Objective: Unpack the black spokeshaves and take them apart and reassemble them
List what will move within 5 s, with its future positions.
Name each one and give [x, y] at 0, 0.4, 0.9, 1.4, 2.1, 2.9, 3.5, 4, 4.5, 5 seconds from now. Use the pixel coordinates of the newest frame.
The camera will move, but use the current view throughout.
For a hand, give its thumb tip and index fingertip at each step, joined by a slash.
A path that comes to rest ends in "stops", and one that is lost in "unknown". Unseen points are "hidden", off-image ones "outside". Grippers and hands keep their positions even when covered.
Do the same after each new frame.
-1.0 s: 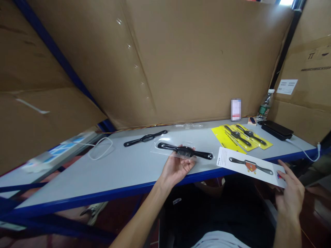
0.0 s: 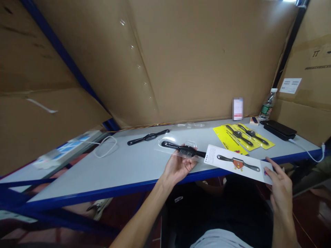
black spokeshave: [187, 150] [180, 148] [166, 143] [174, 141] [172, 143] [164, 143] [170, 137] hidden hidden hidden
clear plastic blister shell: [185, 151] [177, 148] [165, 144] [174, 143] [172, 143] [165, 143] [170, 138] hidden hidden hidden
yellow and white backing card: [239, 164] [221, 162] [198, 169] [179, 192] [183, 188] [183, 183] [181, 174] [188, 168] [188, 168] [181, 169]
left hand: [186, 146]/[188, 147] [187, 146]/[185, 149] [175, 143]/[183, 138] [167, 143]/[184, 139] [166, 144]/[181, 139] [158, 145]/[173, 139] [166, 142]/[183, 141] [172, 146]/[193, 144] [171, 145]/[194, 145] [144, 162]/[193, 157]
right hand: [262, 166]/[267, 157] [246, 169]/[251, 158] [220, 187]/[222, 170] outside/[174, 237] outside/[198, 196] [205, 231]/[201, 231] [192, 221]/[198, 213] [200, 221]/[203, 208] [199, 221]/[200, 209] [196, 203]/[191, 218]

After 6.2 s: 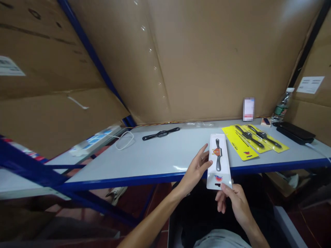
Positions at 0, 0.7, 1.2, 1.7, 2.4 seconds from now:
yellow and white backing card: [218, 158] [238, 153] [222, 150] [221, 155] [223, 155]
yellow and white backing card: [238, 143] [238, 143] [238, 143] [238, 142] [255, 151]
left hand: [215, 161]/[211, 143] [221, 174]/[223, 151] [217, 178]/[225, 152] [219, 171]/[225, 159] [217, 167]/[221, 153]
right hand: [220, 182]/[214, 201] [246, 172]/[244, 182] [224, 171]/[222, 178] [242, 168]/[244, 155] [265, 171]/[262, 171]

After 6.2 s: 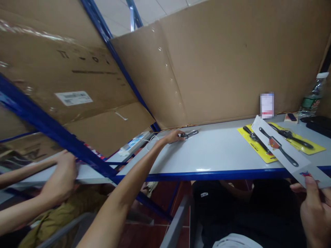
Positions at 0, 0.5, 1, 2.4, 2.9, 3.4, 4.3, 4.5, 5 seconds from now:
black spokeshave: [184, 136] [200, 139] [195, 143] [198, 141] [217, 141] [235, 134] [226, 139] [227, 140] [230, 136]
clear plastic blister shell: hidden hidden hidden [170, 150] [189, 145] [229, 136] [224, 142] stops
yellow and white backing card: hidden hidden [291, 149] [278, 138] stops
left hand: [185, 139]/[186, 137] [202, 143]/[202, 139] [201, 138]/[197, 135] [162, 146]/[172, 141] [180, 140]/[187, 136] [226, 127]/[232, 131] [224, 133]/[226, 134] [219, 131]/[227, 134] [220, 130]/[227, 133]

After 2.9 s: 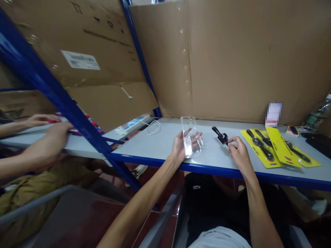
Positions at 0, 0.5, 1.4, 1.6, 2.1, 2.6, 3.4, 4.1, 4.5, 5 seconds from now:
black spokeshave: [223, 138] [243, 135] [233, 139] [232, 139] [238, 137] [234, 138] [229, 138] [231, 139] [232, 137] [240, 139]
clear plastic blister shell: [192, 137] [234, 136] [228, 141] [228, 141] [229, 141] [229, 141] [225, 140] [226, 141] [226, 139] [235, 142]
left hand: [185, 131]/[192, 128] [234, 127]/[238, 132] [229, 132]/[232, 134] [225, 129]/[233, 134] [226, 129]/[233, 133] [233, 132]/[235, 135] [230, 136]/[231, 134] [231, 136]/[233, 136] [232, 134]/[232, 134] [243, 138]/[240, 137]
right hand: [228, 143]/[227, 143] [247, 143]/[247, 144] [234, 152]/[234, 147] [230, 151]/[232, 149] [240, 143]/[239, 145] [238, 148]/[237, 147] [235, 150]/[235, 149] [235, 150]/[234, 147] [235, 149]/[235, 144] [240, 145]/[239, 145]

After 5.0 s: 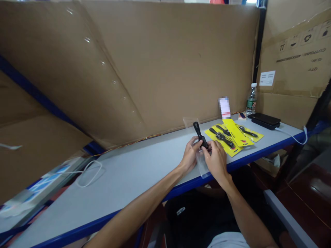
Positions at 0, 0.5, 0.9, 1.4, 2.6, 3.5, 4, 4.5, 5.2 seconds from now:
black spokeshave: [202, 141] [204, 146] [203, 148] [194, 143] [174, 136] [168, 129] [164, 128] [163, 127] [161, 131]
clear plastic blister shell: [198, 146] [201, 148] [201, 152] [194, 144] [173, 139] [168, 130] [163, 129] [162, 128] [160, 131]
yellow and white backing card: [237, 133] [237, 133] [237, 133] [237, 132] [228, 130] [223, 136] [222, 135] [220, 136] [185, 130]
left hand: [204, 139]/[202, 138] [198, 136]/[206, 140] [202, 139]/[206, 140] [195, 139]/[196, 136] [168, 133]/[174, 131] [163, 130]/[164, 125] [159, 130]/[161, 123] [156, 128]/[157, 120] [155, 127]/[160, 120]
right hand: [204, 147]/[204, 146] [205, 146]/[205, 145] [208, 145]/[207, 139] [251, 142]/[245, 132] [243, 131]/[243, 131] [238, 130]/[240, 135] [235, 132]/[242, 138] [232, 134]/[241, 142] [210, 151]/[206, 147]

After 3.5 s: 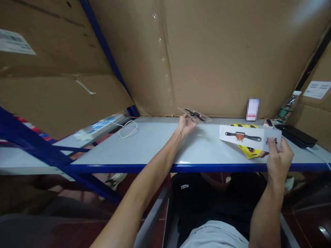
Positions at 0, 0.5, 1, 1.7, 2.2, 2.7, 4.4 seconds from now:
black spokeshave: [194, 114] [191, 112] [192, 111] [189, 114] [187, 114] [186, 113] hidden
clear plastic blister shell: [194, 115] [191, 113] [190, 112] [188, 114] [187, 113] [186, 112] hidden
yellow and white backing card: [247, 137] [247, 136] [245, 136] [216, 118] [206, 120] [207, 122] [217, 151]
left hand: [190, 114]/[193, 109] [187, 113]/[190, 107] stops
right hand: [268, 136]/[267, 141] [264, 136]/[267, 145] [261, 137]/[267, 149] [237, 145]/[232, 141] [224, 147]/[220, 139] [225, 144]/[221, 138] [246, 172]/[226, 162]

